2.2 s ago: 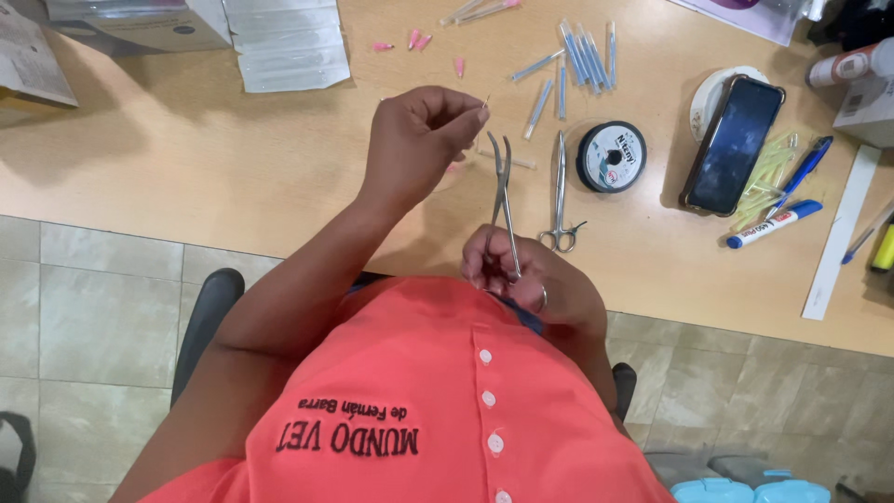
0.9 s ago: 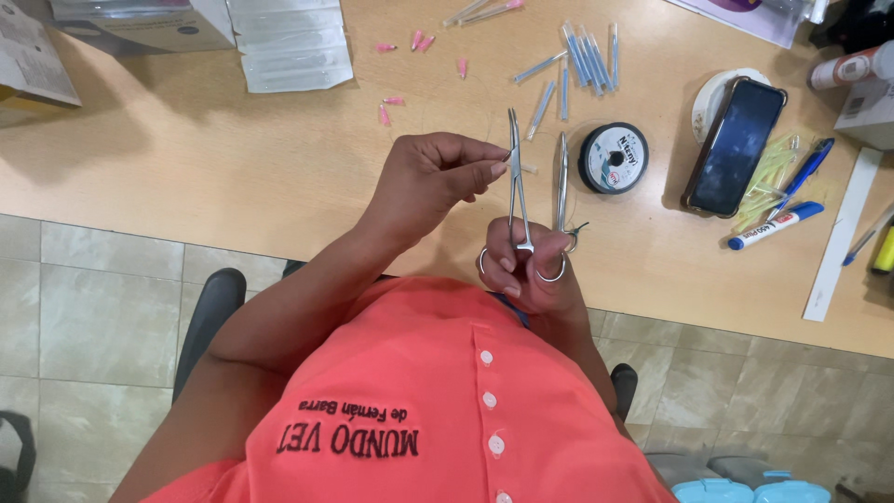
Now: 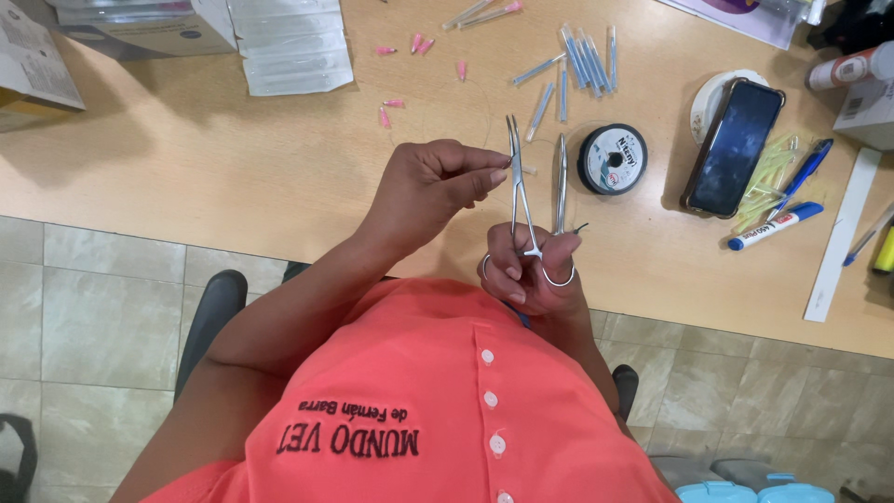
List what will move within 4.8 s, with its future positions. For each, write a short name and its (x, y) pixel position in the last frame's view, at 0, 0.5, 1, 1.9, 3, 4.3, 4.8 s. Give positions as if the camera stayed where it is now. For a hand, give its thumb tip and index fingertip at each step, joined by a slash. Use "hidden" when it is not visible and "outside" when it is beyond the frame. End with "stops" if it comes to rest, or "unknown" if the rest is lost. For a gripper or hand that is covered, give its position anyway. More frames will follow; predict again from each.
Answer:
curved steel forceps: (520, 197) (519, 198) (514, 198) (518, 199) (510, 214) (507, 220) (507, 223)
needle with thin suture thread: (510, 156) (509, 158) (506, 160) (505, 163) (489, 140) stops
right hand: (581, 237)/(511, 273) (566, 236)/(520, 274) (571, 234)/(514, 275) (570, 225)/(522, 275) (484, 275)/(500, 272) stops

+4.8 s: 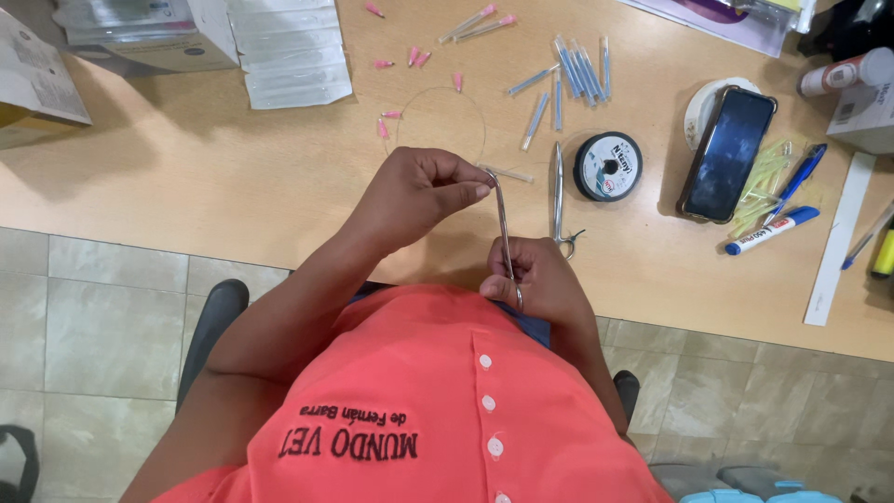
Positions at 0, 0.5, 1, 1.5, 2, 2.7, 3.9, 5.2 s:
curved steel forceps: (503, 231) (473, 242) (464, 239) stops
needle with thin suture thread: (483, 154) (484, 134) (485, 143) (483, 159) (486, 161) (508, 169) (482, 162) (479, 165)
left hand: (487, 188)/(494, 177) (483, 160)/(485, 147) (492, 176)/(491, 166) (488, 202)/(492, 195) (496, 197)/(498, 190) (493, 184)/(506, 152) (483, 172)/(495, 131) (478, 179)/(489, 145)
right hand: (475, 286)/(496, 281) (494, 282)/(501, 232) (502, 249)/(499, 236) (508, 167)/(503, 173) (516, 160)/(510, 160) (522, 170)/(516, 169) (491, 191)/(487, 197) (493, 200)/(487, 206)

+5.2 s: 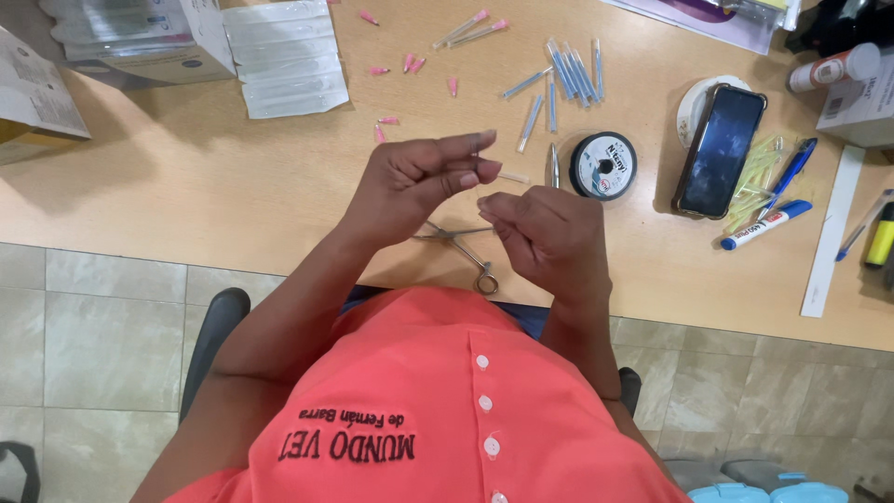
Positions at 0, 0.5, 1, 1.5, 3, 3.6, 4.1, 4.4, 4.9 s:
needle with thin suture thread: (478, 168) (479, 169) (502, 178) (508, 191) (486, 210) (497, 189) (499, 184) (479, 192) (462, 187)
left hand: (477, 181)/(486, 147) (481, 192)/(496, 148) (487, 193)/(505, 170) (499, 207)/(510, 192) (485, 224)/(488, 183) (492, 206)/(495, 185) (482, 189)/(488, 180) (466, 191)/(469, 189) (460, 197)/(461, 194)
right hand: (492, 201)/(486, 208) (500, 183)/(499, 188) (509, 185)/(506, 184) (519, 176)/(527, 176) (488, 221)/(488, 176) (508, 179)/(512, 181) (516, 175)/(515, 180) (452, 214)/(470, 164) (466, 194)/(459, 192)

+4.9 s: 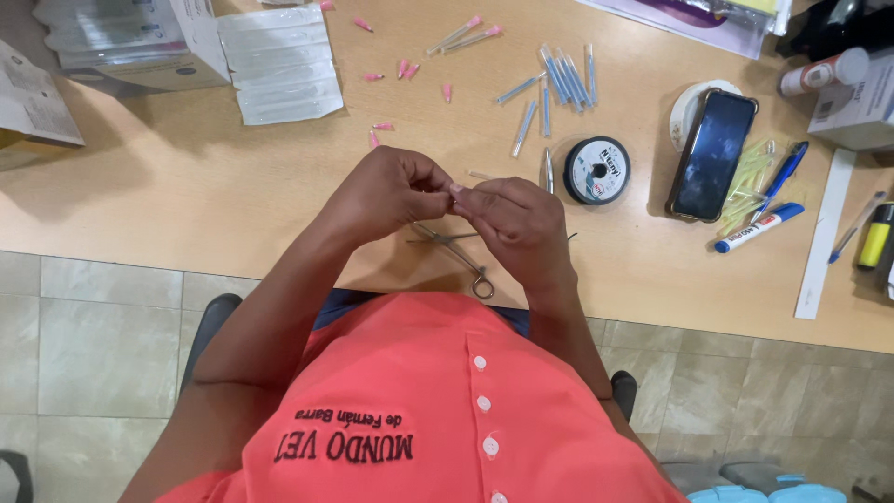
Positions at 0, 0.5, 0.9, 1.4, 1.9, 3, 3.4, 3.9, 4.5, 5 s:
needle with thin suture thread: (455, 193) (491, 175) (550, 164) (541, 177) (531, 181) (512, 202) (516, 208) (522, 200) (511, 196) (509, 200)
clear plastic needle cap: (479, 175) (493, 172) (503, 169) (515, 167) (512, 178) (505, 202) (504, 208) (504, 196) (497, 189) hidden
left hand: (453, 203)/(455, 200) (478, 179)/(483, 186) (501, 186)/(498, 179) (489, 170)/(512, 171) (494, 180)/(506, 192) (496, 195)/(502, 203) (495, 197)/(508, 206) (490, 192)/(510, 189) (491, 200)/(500, 193) (500, 205)/(504, 205)
right hand: (459, 200)/(452, 199) (497, 171)/(499, 173) (565, 156)/(562, 164) (556, 171)/(556, 179) (541, 179)/(544, 181) (510, 205)/(516, 196) (510, 213)/(528, 208) (535, 197)/(539, 187) (515, 213)/(535, 174) (507, 205)/(514, 185)

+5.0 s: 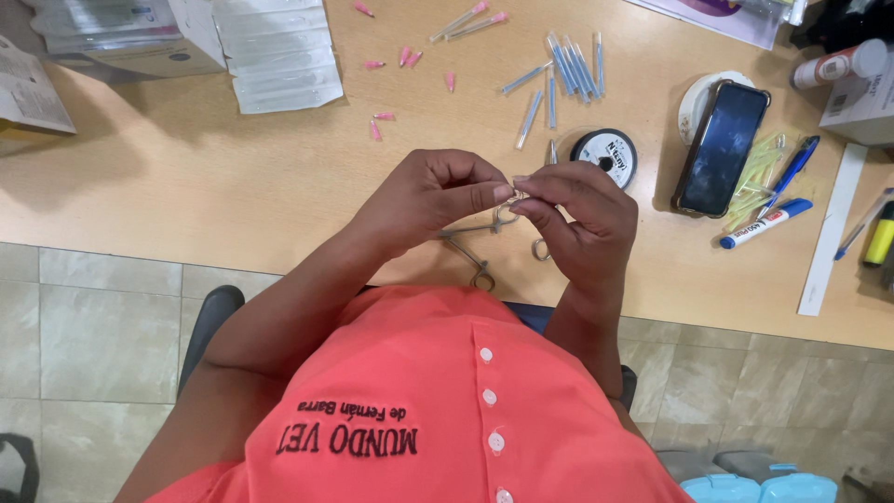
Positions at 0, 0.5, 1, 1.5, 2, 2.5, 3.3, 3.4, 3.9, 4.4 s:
needle with thin suture thread: (515, 193) (511, 197) (508, 192) (521, 183) (523, 167) (521, 162) (515, 166) (507, 167) hidden hidden
clear plastic needle cap: hidden hidden hidden (516, 185) (516, 170) (517, 164) (512, 168) (506, 168) (543, 102) (543, 102)
left hand: (506, 198)/(510, 197) (506, 205)/(507, 199) (511, 194)/(519, 188) (505, 192)/(522, 179) (498, 180)/(518, 159) (501, 173)/(519, 150) (496, 172)/(509, 171) (490, 173)/(502, 171) (447, 150)/(446, 126) (415, 151)/(418, 137)
right hand: (513, 198)/(521, 177) (506, 203)/(513, 185) (506, 193)/(514, 185) (520, 183)/(538, 166) (523, 168)/(539, 160) (526, 163)/(534, 154) (515, 167)/(525, 161) (506, 168)/(516, 165) (570, 130)/(575, 126) (547, 108)/(556, 101)

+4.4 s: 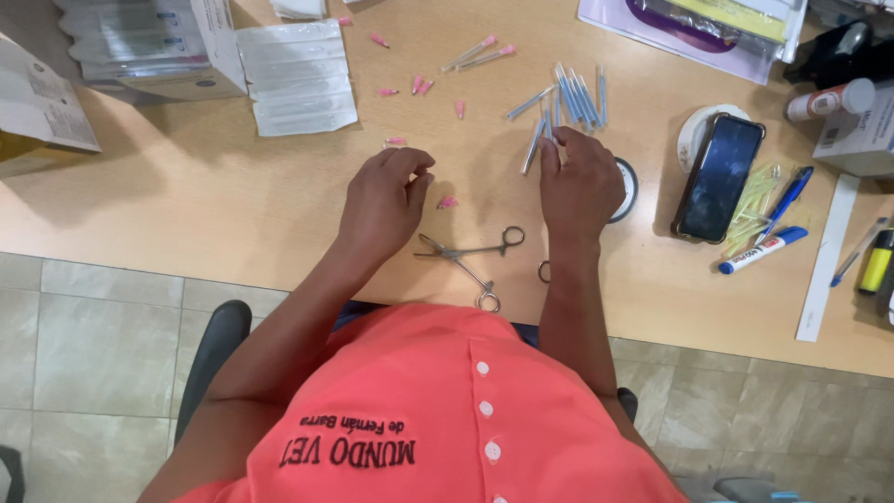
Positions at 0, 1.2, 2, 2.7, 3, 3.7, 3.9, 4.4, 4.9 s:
capped needle with pink hub: (486, 59) (502, 184) (477, 197) (473, 212) (473, 207) (476, 212) (473, 182) (476, 174) (479, 176)
left hand: (424, 177)/(427, 164) (491, 191)/(494, 176) (468, 202)/(475, 201) (466, 212)/(478, 210) (471, 204)/(479, 207) (468, 216)/(474, 218) (466, 177)/(463, 185) (465, 177)/(468, 165) (508, 181)/(503, 141)
right hand: (552, 139)/(561, 132) (517, 160)/(508, 179) (483, 185)/(486, 199) (476, 205)/(487, 220) (478, 198)/(483, 211) (478, 202)/(488, 216) (480, 179)/(487, 183) (569, 182)/(611, 153) (586, 186)/(675, 138)

